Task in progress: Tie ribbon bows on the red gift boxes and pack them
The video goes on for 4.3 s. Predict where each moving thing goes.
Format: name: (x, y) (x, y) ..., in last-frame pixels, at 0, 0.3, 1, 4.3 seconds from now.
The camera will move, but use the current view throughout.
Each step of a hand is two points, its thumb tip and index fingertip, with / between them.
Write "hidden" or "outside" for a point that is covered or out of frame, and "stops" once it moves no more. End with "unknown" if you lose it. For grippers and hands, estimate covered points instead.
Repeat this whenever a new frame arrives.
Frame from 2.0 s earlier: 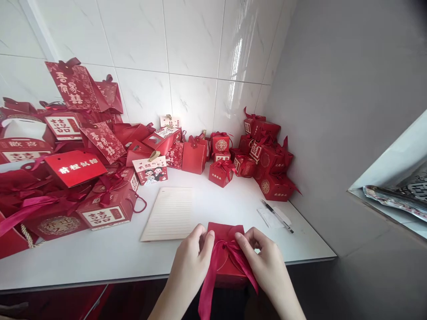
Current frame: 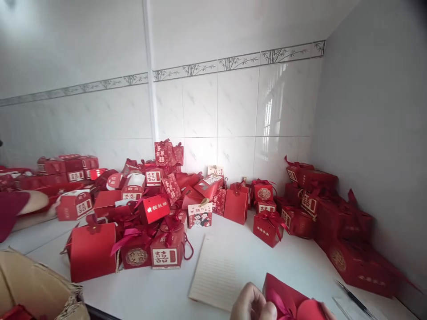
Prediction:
red gift box with crimson ribbon bow: hidden (296, 273) (286, 199) (306, 208)

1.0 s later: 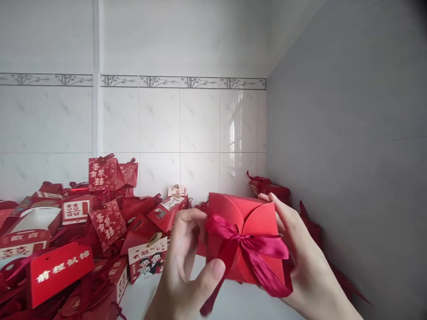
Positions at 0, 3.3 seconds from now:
red gift box with crimson ribbon bow: (244, 240) (268, 250)
right hand: (250, 254)/(271, 196) (286, 254)/(301, 195)

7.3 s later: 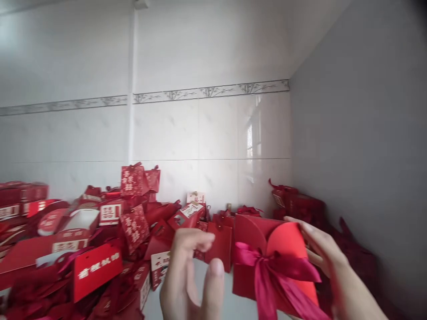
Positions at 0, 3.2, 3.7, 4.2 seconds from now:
red gift box with crimson ribbon bow: (275, 262) (291, 272) (296, 273) (295, 274)
right hand: (287, 291)/(301, 229) (310, 287)/(336, 228) (318, 282)/(353, 233) (315, 283)/(355, 246)

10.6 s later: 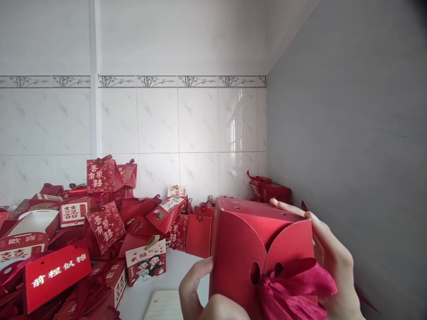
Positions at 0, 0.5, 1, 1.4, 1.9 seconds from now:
red gift box with crimson ribbon bow: (263, 260) (262, 260) (245, 264) (266, 235) (257, 228)
right hand: (287, 255)/(309, 215) (281, 258)/(305, 218) (264, 285)/(283, 212) (294, 224)/(260, 216) (276, 214)/(251, 211)

